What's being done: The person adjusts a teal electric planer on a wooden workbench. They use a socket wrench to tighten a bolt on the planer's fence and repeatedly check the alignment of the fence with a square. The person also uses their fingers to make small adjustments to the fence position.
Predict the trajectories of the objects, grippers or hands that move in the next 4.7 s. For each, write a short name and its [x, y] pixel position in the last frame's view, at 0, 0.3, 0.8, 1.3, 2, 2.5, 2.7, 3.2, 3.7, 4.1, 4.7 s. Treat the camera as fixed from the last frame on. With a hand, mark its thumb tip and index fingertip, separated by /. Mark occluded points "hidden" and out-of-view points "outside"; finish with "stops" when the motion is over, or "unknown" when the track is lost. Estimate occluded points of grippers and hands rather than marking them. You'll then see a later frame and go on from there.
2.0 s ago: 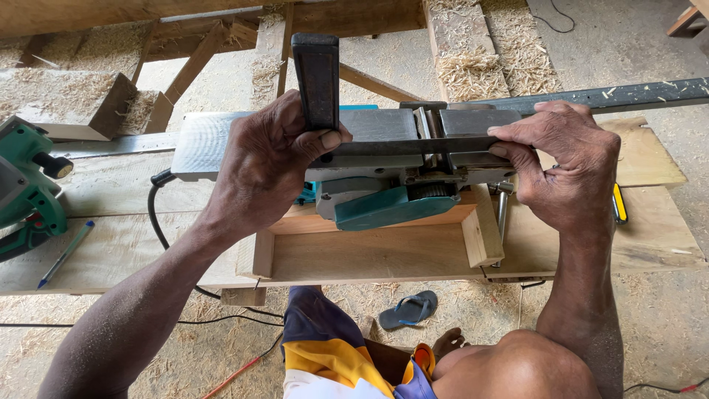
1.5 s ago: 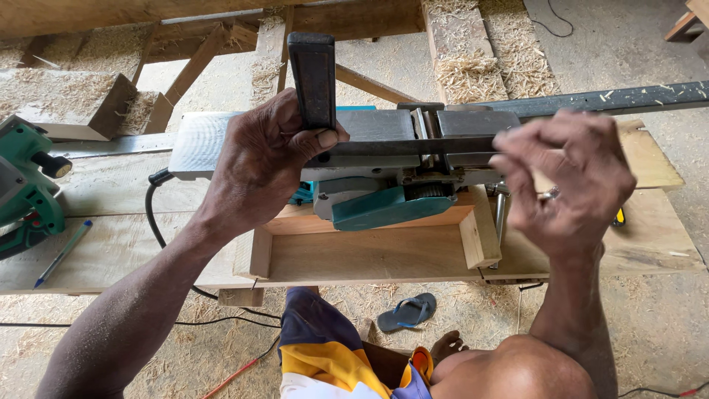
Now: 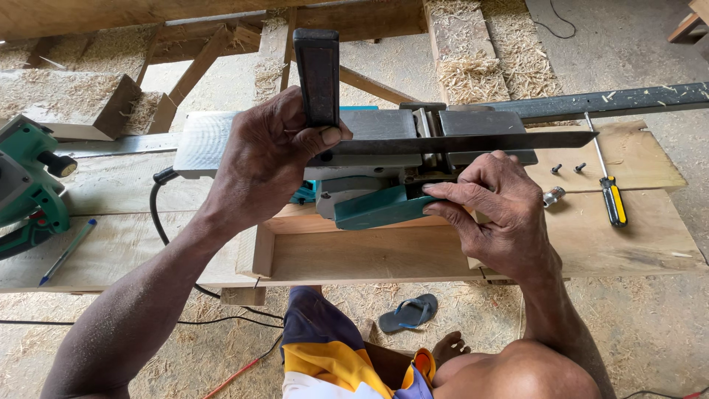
black-handled metal try square: [321, 109] [328, 106] [343, 107] stops
left hand: [334, 139]/[336, 128] [344, 138]/[342, 130] [358, 140]/[352, 133] [359, 140]/[353, 134] [354, 138]/[353, 130] [355, 137]/[350, 131] [357, 138]/[353, 130] [359, 140]/[353, 135] [361, 140]/[353, 139] [360, 139]/[350, 140] [359, 137]/[352, 134]
right hand: [427, 211]/[430, 189] [426, 212]/[426, 188] [423, 211]/[430, 188] [427, 213]/[429, 189] [424, 210]/[424, 188] [464, 168]/[473, 146] [481, 153]/[481, 132] [480, 149]/[483, 138] [481, 146]/[482, 139] [478, 145]/[479, 135] [425, 215]/[428, 191]

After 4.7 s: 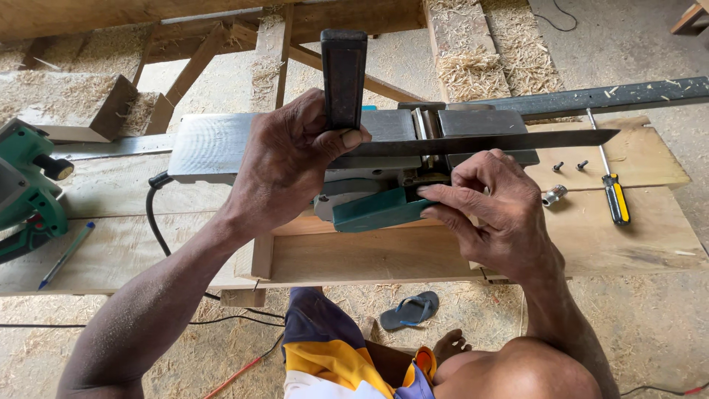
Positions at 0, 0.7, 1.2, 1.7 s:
black-handled metal try square: [343, 111] [342, 110] [311, 55] [319, 62]
left hand: [358, 138]/[350, 134] [356, 140]/[350, 135] [327, 86]/[322, 84] [332, 90]/[329, 85]

